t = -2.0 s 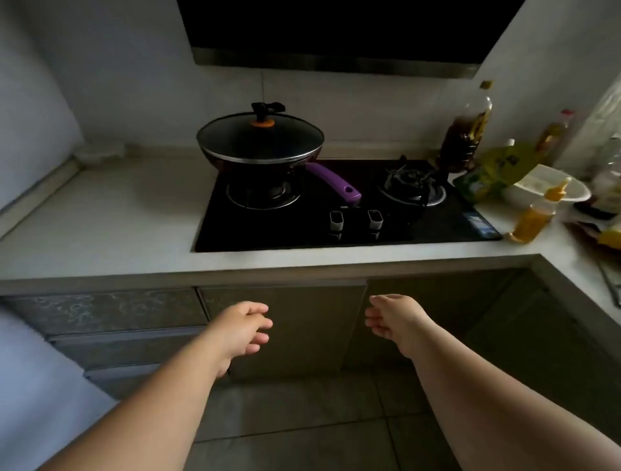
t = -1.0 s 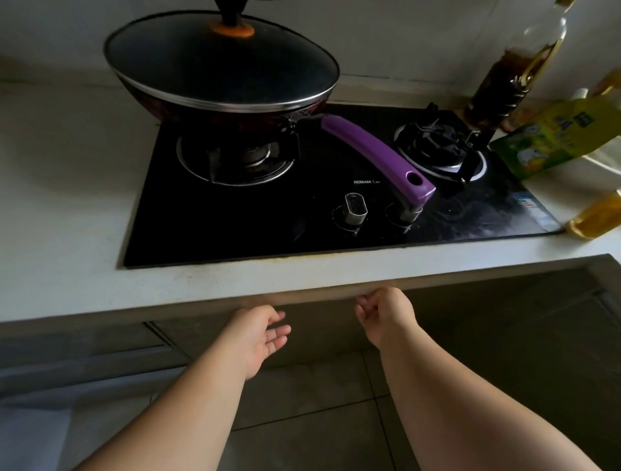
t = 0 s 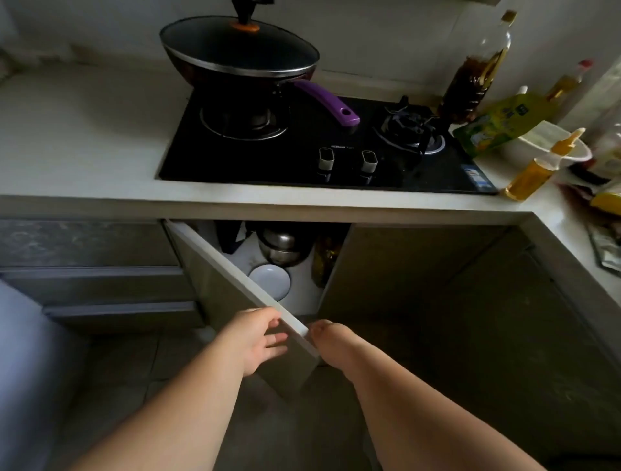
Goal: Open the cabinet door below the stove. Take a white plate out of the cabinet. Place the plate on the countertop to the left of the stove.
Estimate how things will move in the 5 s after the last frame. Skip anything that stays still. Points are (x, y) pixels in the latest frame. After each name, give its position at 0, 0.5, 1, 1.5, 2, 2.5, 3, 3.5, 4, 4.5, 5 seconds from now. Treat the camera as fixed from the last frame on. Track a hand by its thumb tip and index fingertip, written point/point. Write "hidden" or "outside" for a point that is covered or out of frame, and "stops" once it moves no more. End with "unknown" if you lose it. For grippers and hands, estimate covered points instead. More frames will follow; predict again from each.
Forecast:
olive-gray cabinet door: (247, 303) (180, 339) (160, 348) (144, 320) stops
white plate with dark rim: (270, 282) (270, 282) (270, 282) (270, 282) (270, 282) (270, 282) (269, 286) (256, 291) (228, 279) (92, 201) (76, 138)
left hand: (280, 315)/(281, 313) (128, 381)/(116, 379) (85, 365)/(74, 347) (222, 314)/(223, 312) (236, 315)/(240, 315) (230, 313)/(234, 313) (232, 309)/(234, 307) (222, 298)/(224, 291) (174, 302)/(170, 286) (10, 226)/(32, 210) (19, 164)/(31, 154)
right hand: (312, 336)/(316, 324) (163, 427)/(165, 425) (189, 359)/(191, 357) (279, 299)/(276, 303) (280, 306)/(279, 307) (277, 303)/(274, 307) (279, 300)/(281, 300) (289, 306)/(285, 300) (279, 289)/(268, 288) (166, 215)/(152, 218) (137, 146)/(141, 148)

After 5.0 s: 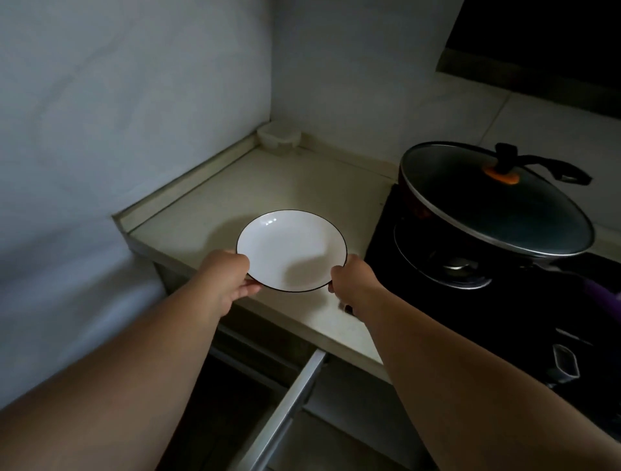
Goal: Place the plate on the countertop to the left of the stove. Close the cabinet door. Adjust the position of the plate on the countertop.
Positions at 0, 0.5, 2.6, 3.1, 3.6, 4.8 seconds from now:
olive-gray cabinet door: (289, 422) (289, 422) (356, 424) (370, 406) (364, 399) (340, 389)
white plate with dark rim: (291, 251) (290, 242) (292, 237) stops
left hand: (241, 267)/(251, 255) (253, 255)/(260, 239) outside unknown
right hand: (338, 271)/(336, 266) (334, 264)/(323, 262) outside outside outside/(549, 461) (339, 252)/(336, 250)

